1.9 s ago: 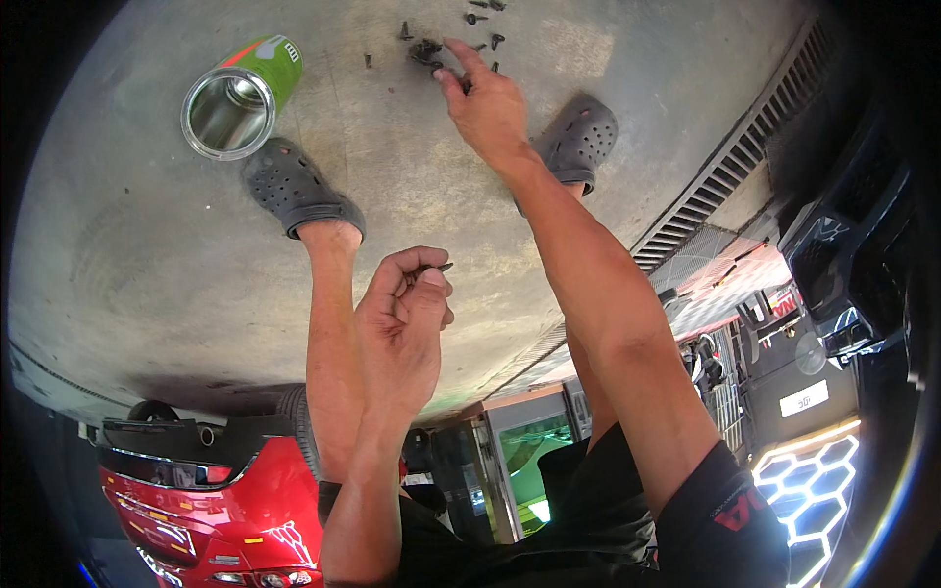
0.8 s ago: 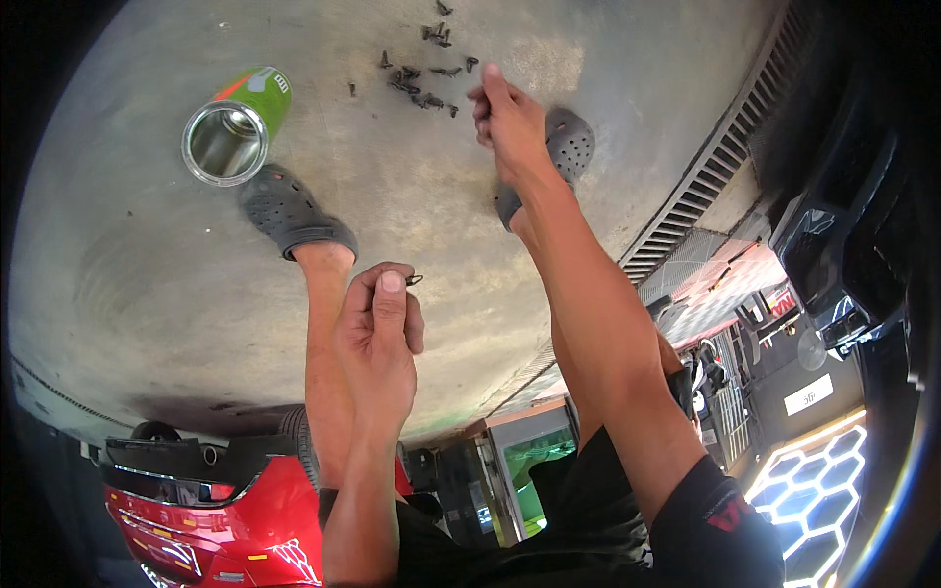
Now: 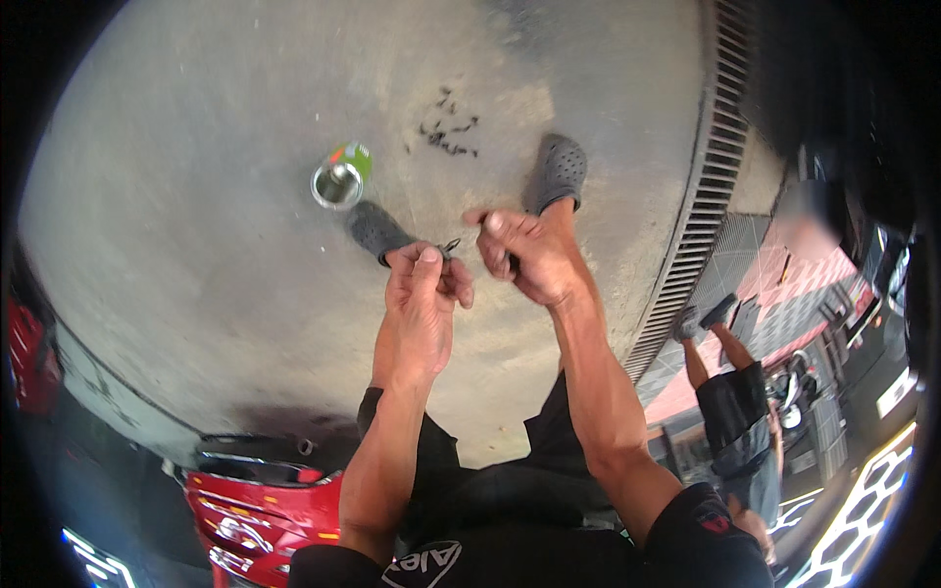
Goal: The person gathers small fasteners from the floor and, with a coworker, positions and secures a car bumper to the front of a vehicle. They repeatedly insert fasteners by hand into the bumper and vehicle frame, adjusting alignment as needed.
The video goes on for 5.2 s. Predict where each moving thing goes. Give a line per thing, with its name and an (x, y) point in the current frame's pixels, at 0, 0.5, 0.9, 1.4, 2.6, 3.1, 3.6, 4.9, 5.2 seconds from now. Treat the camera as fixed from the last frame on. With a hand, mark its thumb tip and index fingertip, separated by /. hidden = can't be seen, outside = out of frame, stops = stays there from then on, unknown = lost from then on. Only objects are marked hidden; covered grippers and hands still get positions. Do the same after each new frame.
small black push clip: (448, 247) (708, 309) (852, 364) hidden hidden hidden hidden hidden hidden
left hand: (429, 256)/(435, 254) (757, 427)/(730, 414) (848, 435)/(829, 439) unknown
right hand: (485, 214)/(459, 224) (777, 422)/(745, 418) (844, 447)/(840, 434) unknown

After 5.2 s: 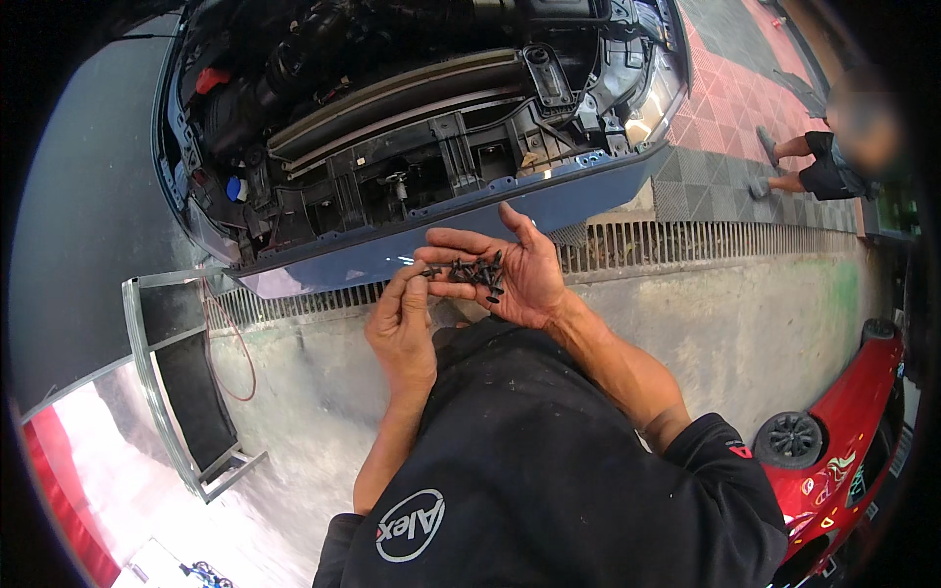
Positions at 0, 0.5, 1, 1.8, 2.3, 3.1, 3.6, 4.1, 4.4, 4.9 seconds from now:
handful of black fasteners: (478, 273) (470, 289) (456, 304) (470, 388) (501, 435) (399, 404) (358, 384) (404, 320) (425, 309) (385, 316)
black plastic Mustang cover panel: (741, 104) (741, 104) (741, 104) (741, 104) (741, 104) (741, 104) (363, 167) (385, 159) (376, 160) (338, 172)
left hand: (415, 282)/(420, 265) (426, 283)/(424, 267) (412, 314)/(407, 298) (440, 375)/(441, 361) (467, 429)/(466, 413) (298, 363)/(307, 351) (229, 285)/(250, 276) (259, 261)/(266, 263) (266, 260)/(271, 267) (268, 262)/(274, 270)
right hand: (506, 205)/(430, 237) (503, 226)/(429, 256) (499, 249)/(424, 265) (516, 351)/(451, 348) (531, 409)/(483, 399) (396, 372)/(387, 386) (352, 357)/(351, 373) (398, 295)/(393, 312) (422, 283)/(417, 300) (374, 296)/(371, 311)

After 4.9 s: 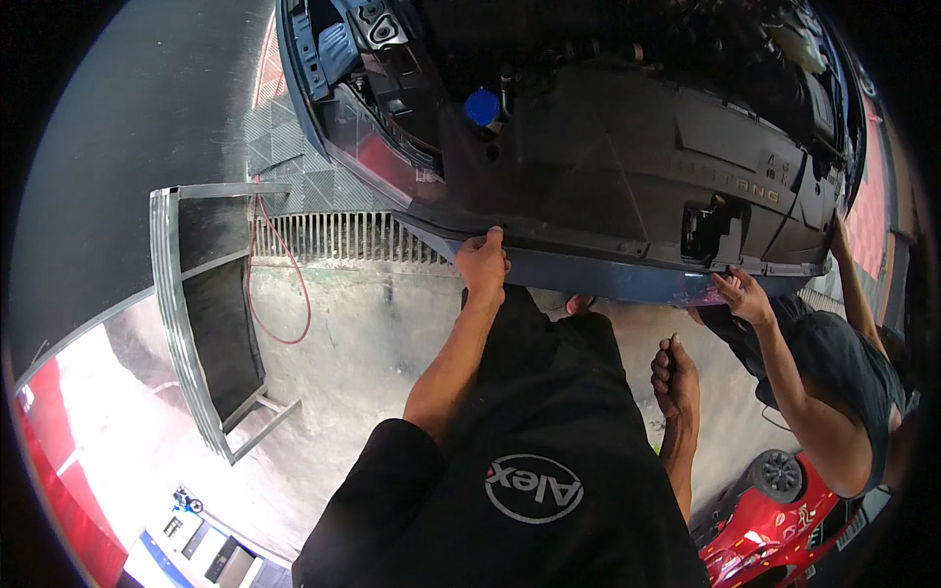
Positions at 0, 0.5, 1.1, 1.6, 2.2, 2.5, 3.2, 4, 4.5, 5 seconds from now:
handful of black fasteners: (678, 355) (642, 353) (631, 350) (642, 347) (631, 332) (633, 332) hidden hidden hidden hidden
black plastic Mustang cover panel: (654, 172) (661, 168) (653, 165) (646, 171) (646, 167) (642, 165) (620, 160) (625, 160) (623, 145) (631, 144)
left hand: (492, 227)/(492, 238) (424, 200)/(409, 196) (404, 196)/(405, 201) (410, 201)/(408, 214) (419, 202)/(408, 217) (418, 209)/(404, 213) (432, 208)/(411, 214) (422, 241)/(413, 247) (419, 239)/(419, 247) (417, 208)/(415, 220)
right hand: (678, 335)/(664, 345) (651, 326)/(632, 329) (641, 325)/(623, 327) (646, 316)/(628, 320) (636, 300)/(619, 307) (638, 300)/(619, 313) (619, 248)/(611, 261) (583, 175)/(599, 147) (584, 175)/(599, 143) (574, 133)/(585, 106)

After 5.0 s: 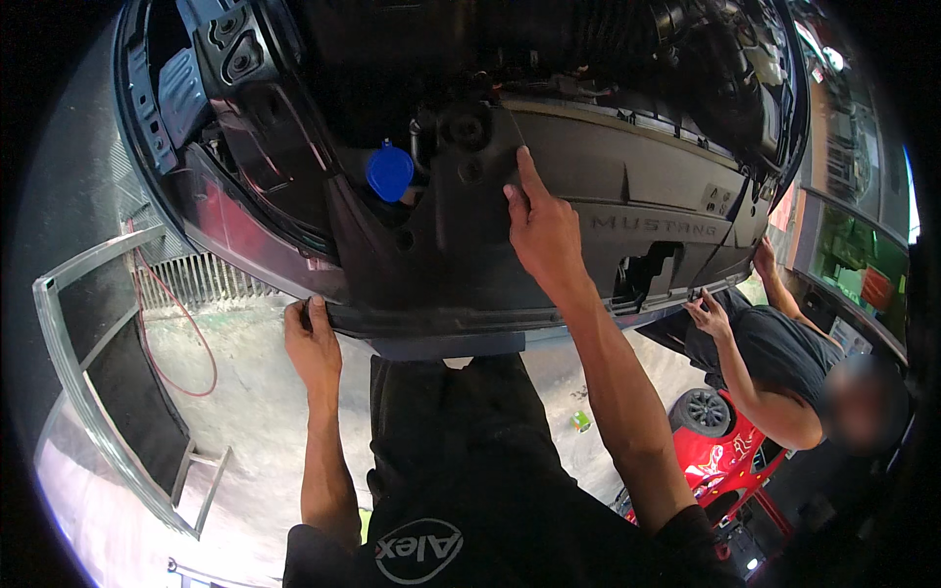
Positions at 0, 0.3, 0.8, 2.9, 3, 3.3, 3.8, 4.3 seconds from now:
handful of black fasteners: hidden hidden hidden hidden hidden hidden (484, 419) (399, 427)
black plastic Mustang cover panel: (588, 220) (585, 229) (579, 236) (555, 280) (555, 277) (548, 285) (587, 213) (383, 204)
left hand: (316, 298)/(314, 307) (341, 303)/(317, 290) (319, 316)/(307, 299) (325, 294)/(312, 275) (327, 298)/(314, 281) (297, 307)/(307, 293) (277, 214)/(281, 197) (270, 328)/(278, 312)
right hand: (509, 191)/(523, 151) (511, 190)/(525, 151) (511, 181)/(526, 144) (412, 315)/(398, 284) (410, 319)/(393, 286) (437, 352)/(436, 336) (490, 389)/(474, 407) (422, 402)/(390, 409)

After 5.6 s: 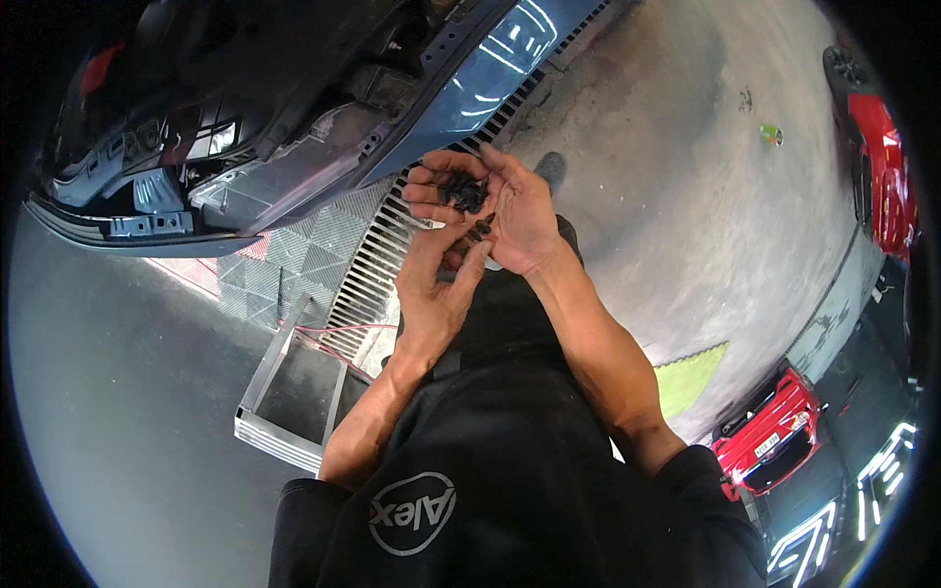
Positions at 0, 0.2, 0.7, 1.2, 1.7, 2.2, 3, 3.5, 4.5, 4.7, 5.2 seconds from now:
handful of black fasteners: (463, 193) (467, 191) (471, 211) (474, 232) (470, 238) hidden hidden hidden hidden hidden hidden
small black push clip: (481, 228) (482, 228) (454, 227) (425, 227) (396, 227) (401, 221) (375, 141) hidden hidden hidden (378, 129)
left hand: (485, 247)/(467, 224) (488, 247)/(472, 222) (477, 220)/(462, 196) (484, 232)/(471, 219) (372, 226)/(389, 224) (379, 215)/(396, 214) (380, 143)/(373, 143) stops
right hand: (490, 145)/(425, 160) (495, 142)/(428, 159) (472, 158)/(417, 191) (466, 171)/(423, 208) (434, 198)/(421, 208) (412, 208)/(404, 209) (424, 156)/(418, 166) (419, 143)/(415, 155) (416, 136)/(414, 154) (413, 135)/(412, 153) (407, 132)/(414, 160)

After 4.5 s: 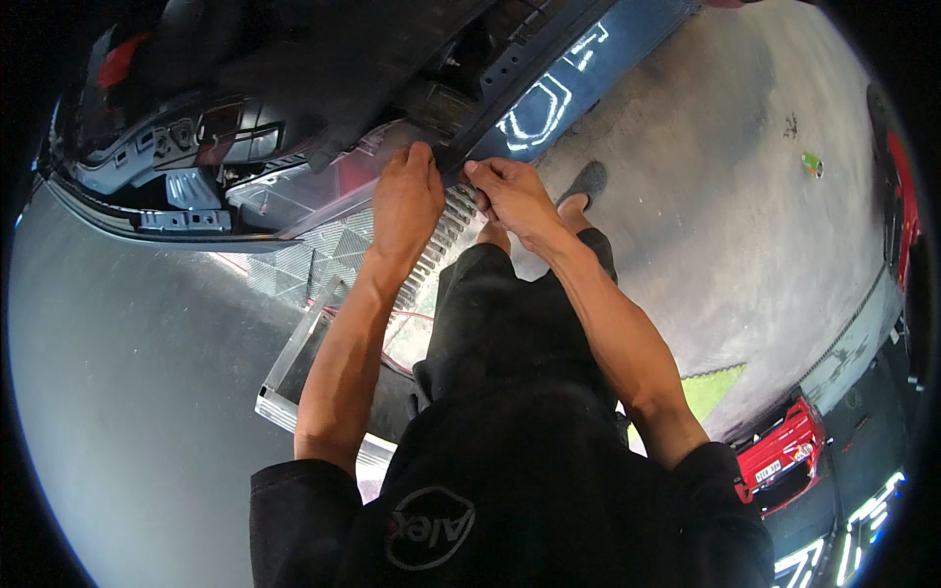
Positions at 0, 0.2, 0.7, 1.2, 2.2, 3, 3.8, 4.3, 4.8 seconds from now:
small black push clip: hidden hidden hidden hidden hidden (488, 245) (423, 153) (431, 149) hidden
left hand: (431, 164)/(424, 160) (428, 163)/(421, 159) (429, 161)/(420, 159) (428, 163)/(417, 160) (395, 233)/(395, 230) (489, 258)/(486, 248) (419, 165)/(416, 146) (426, 155)/(424, 135) (508, 230)/(506, 219)
right hand: (466, 164)/(463, 180) (463, 163)/(460, 179) (456, 157)/(462, 185) (449, 178)/(444, 200) (459, 176)/(453, 195) (497, 238)/(497, 244) (500, 224)/(499, 237) (511, 220)/(503, 228) (525, 209)/(516, 211)

